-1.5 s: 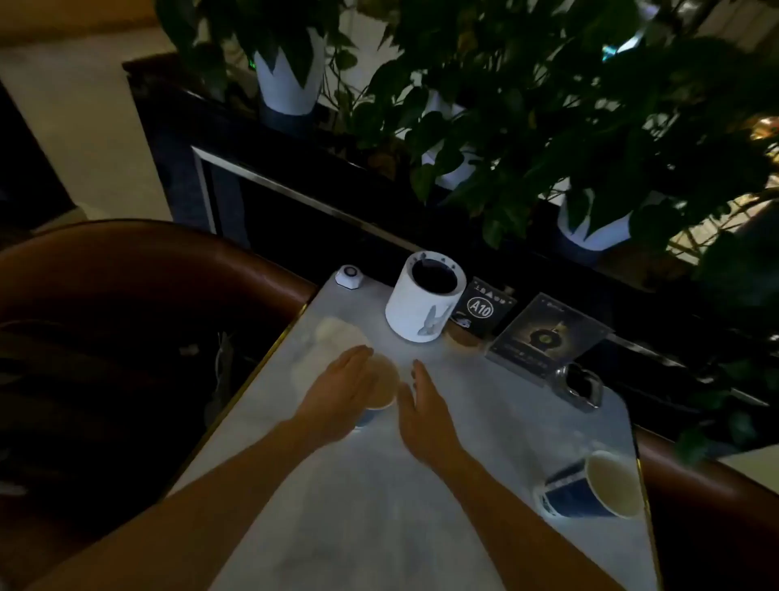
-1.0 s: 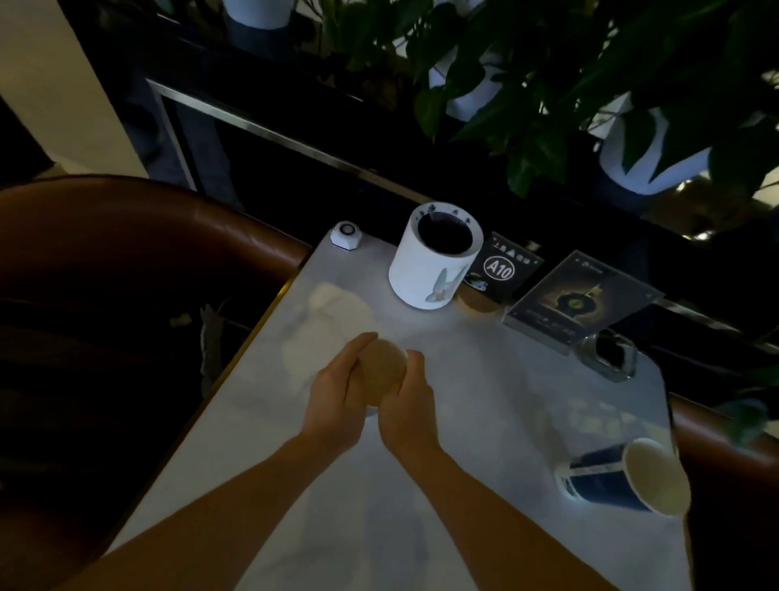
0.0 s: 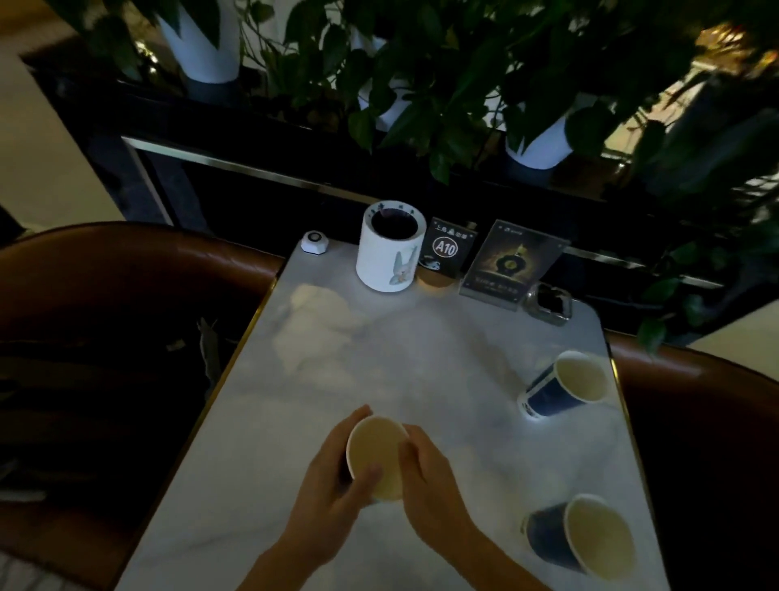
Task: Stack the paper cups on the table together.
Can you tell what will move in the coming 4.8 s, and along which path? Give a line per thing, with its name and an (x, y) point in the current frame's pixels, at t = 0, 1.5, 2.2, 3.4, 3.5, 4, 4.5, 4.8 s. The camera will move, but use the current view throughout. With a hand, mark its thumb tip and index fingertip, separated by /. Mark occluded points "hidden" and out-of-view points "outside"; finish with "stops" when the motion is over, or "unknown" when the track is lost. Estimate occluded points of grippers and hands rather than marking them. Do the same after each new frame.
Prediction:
blue paper cup: (376, 458) (477, 547) (432, 552) (408, 547) (412, 548) (419, 542) (413, 505) (405, 474)
blue paper cup: (578, 536) (578, 536) (557, 538) (480, 561) (475, 562) (452, 537) (445, 509) (437, 468)
left hand: (384, 464)/(370, 411) outside/(477, 502) outside/(437, 506) outside/(421, 498) outside/(424, 495) outside/(441, 494) (447, 569)/(438, 465) (436, 532)/(420, 435)
right hand: (401, 436)/(385, 433) (547, 511)/(577, 475) (565, 512)/(589, 482) (479, 531)/(501, 478) (472, 535)/(493, 481) (427, 533)/(436, 474) (417, 514)/(436, 446) (438, 502)/(460, 425)

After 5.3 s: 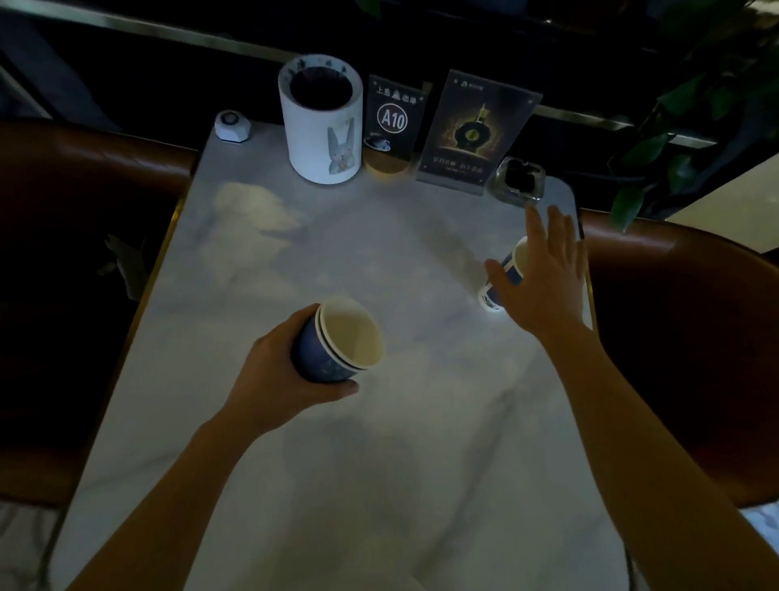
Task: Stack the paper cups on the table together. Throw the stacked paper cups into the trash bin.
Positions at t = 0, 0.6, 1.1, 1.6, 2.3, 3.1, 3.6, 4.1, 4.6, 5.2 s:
blue paper cup: (321, 349) (320, 368) (318, 405) (300, 448) (289, 504) (421, 584) outside outside outside outside
blue paper cup: (346, 335) (348, 355) (347, 391) (328, 437) (319, 494) (452, 578) outside outside outside outside
blue paper cup with white stripe: (505, 279) (504, 280) (501, 299) (478, 357) (420, 463) outside outside outside outside outside
left hand: (356, 392)/(333, 309) (357, 417)/(333, 328) (358, 454)/(333, 359) (336, 503)/(309, 394) (328, 555)/(305, 452) outside/(437, 526) outside outside outside outside
right hand: (491, 259)/(536, 209) (503, 273)/(520, 240) (498, 302)/(516, 258) (468, 377)/(485, 335) (435, 468)/(468, 415) outside/(605, 548) outside outside outside outside

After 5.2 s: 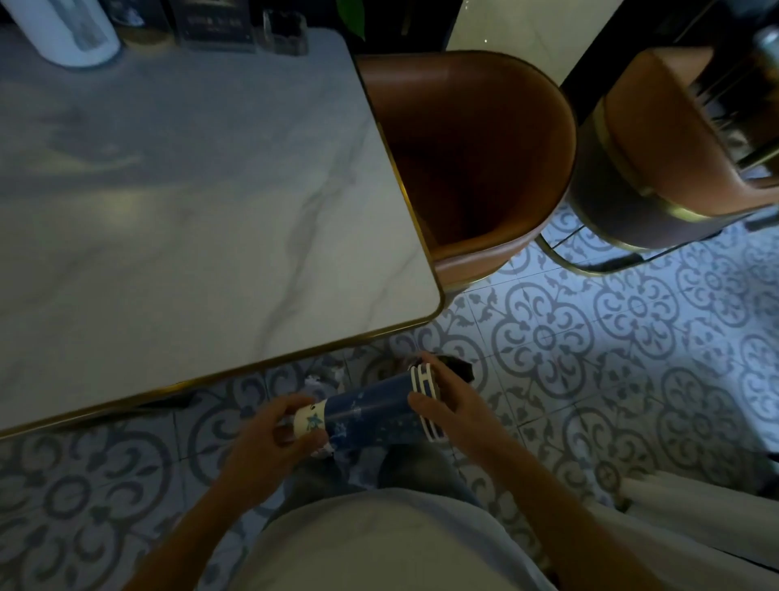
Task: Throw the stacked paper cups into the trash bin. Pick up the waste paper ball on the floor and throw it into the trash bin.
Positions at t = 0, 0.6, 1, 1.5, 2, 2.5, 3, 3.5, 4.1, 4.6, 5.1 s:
blue paper cup: (365, 413) (474, 396) (524, 395) (494, 382) (460, 374) stops
blue paper cup: (421, 402) (517, 389) (560, 388) (528, 384) (483, 377) (462, 368) stops
blue paper cup with white stripe: (431, 397) (527, 386) (567, 385) (534, 380) (489, 375) (469, 366) (463, 374) stops
left hand: (320, 440)/(318, 407) (447, 410)/(465, 390) (499, 397)/(483, 385) (468, 379)/(462, 383) (440, 373)/(441, 370) (444, 366)/(439, 370) (454, 371)/(455, 370) (446, 366)/(453, 363) (449, 369)/(445, 368) (424, 380)/(428, 381) (371, 418)/(374, 418)
right hand: (409, 392)/(425, 351) (533, 389)/(523, 372) (582, 386)/(587, 393) (546, 378)/(541, 382) (490, 375)/(486, 374) (470, 366)/(466, 365) (457, 378)/(453, 375) (448, 378)/(448, 371) (464, 379)/(460, 378) (463, 384)/(462, 389) (410, 405)/(412, 406)

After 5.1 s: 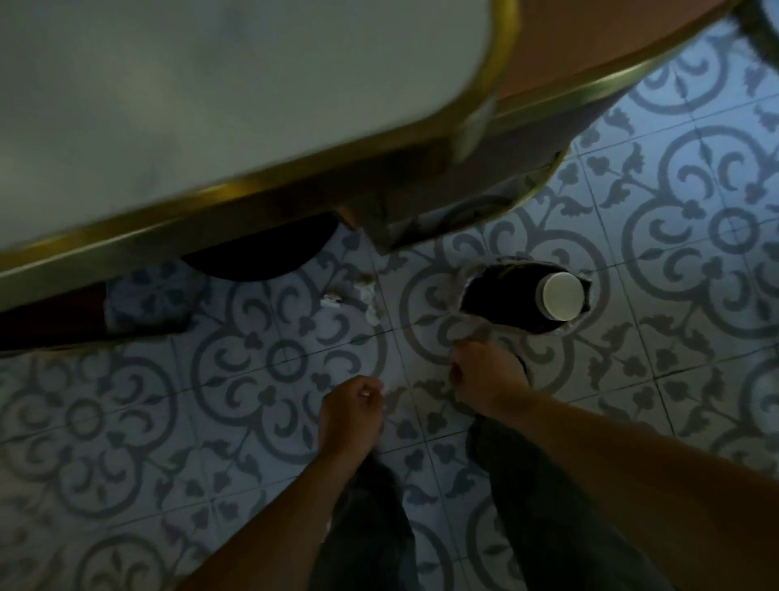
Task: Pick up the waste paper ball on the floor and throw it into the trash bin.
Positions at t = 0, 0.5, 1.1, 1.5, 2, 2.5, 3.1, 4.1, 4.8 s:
crumpled white paper ball: (372, 314) (372, 314) (372, 314) (372, 314) (372, 314) (375, 315) (371, 315) (360, 311) (327, 315)
left hand: (375, 387)/(383, 386) (291, 392)/(294, 393) (316, 289)/(318, 289) (327, 299)/(325, 294) (336, 320)/(341, 307) (335, 323)/(341, 313) (332, 318)/(326, 306) (315, 281)/(332, 298) (318, 282)/(339, 302)
right hand: (453, 366)/(456, 370) (354, 368)/(356, 369) (350, 282)/(351, 278) (368, 297)/(362, 290) (380, 315)/(370, 307) (386, 325)/(373, 317) (386, 326)/(372, 319) (375, 316)/(363, 314) (361, 322)/(335, 314)

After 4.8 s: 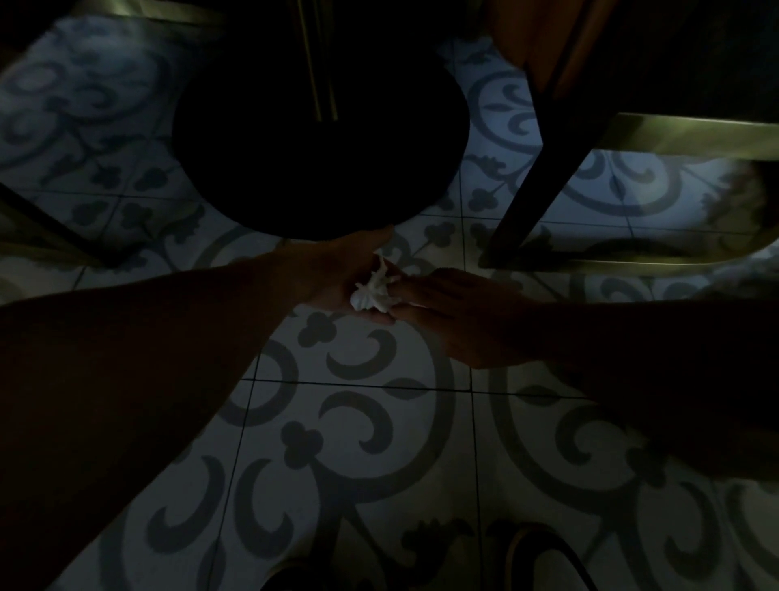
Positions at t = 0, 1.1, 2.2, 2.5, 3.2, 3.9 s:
crumpled white paper ball: (372, 283) (365, 281) (357, 277) (359, 278) (359, 280) (367, 418)
crumpled white paper ball: (379, 299) (354, 297) (345, 287) (345, 288) (344, 288) (359, 435)
crumpled white paper ball: (444, 303) (444, 303) (436, 309) (440, 311) (448, 329) (456, 409)
left hand: (389, 232)/(407, 288) (398, 240)/(392, 274) (381, 262)/(375, 271) (375, 273)/(369, 277) (382, 262)/(375, 271) (380, 396)/(389, 409)
right hand: (445, 331)/(396, 300) (450, 320)/(395, 295) (469, 344)/(438, 318) (467, 341)/(433, 323) (458, 349)/(446, 339) (463, 433)/(455, 420)

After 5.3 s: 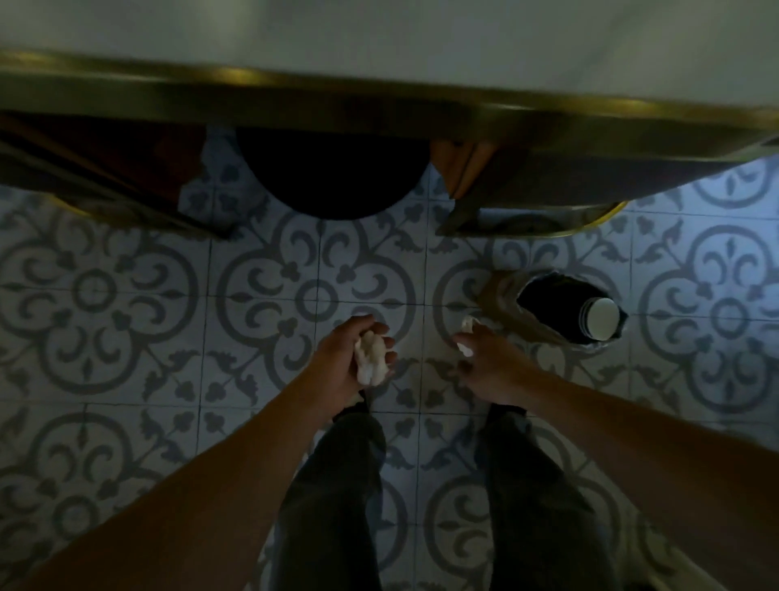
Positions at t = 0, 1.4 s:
crumpled white paper ball: (370, 351) (616, 319)
crumpled white paper ball: (370, 370) (620, 332)
crumpled white paper ball: (466, 338) (625, 335)
left hand: (372, 320)/(388, 336) (630, 305)/(616, 312)
right hand: (453, 360)/(453, 329) (645, 376)/(631, 354)

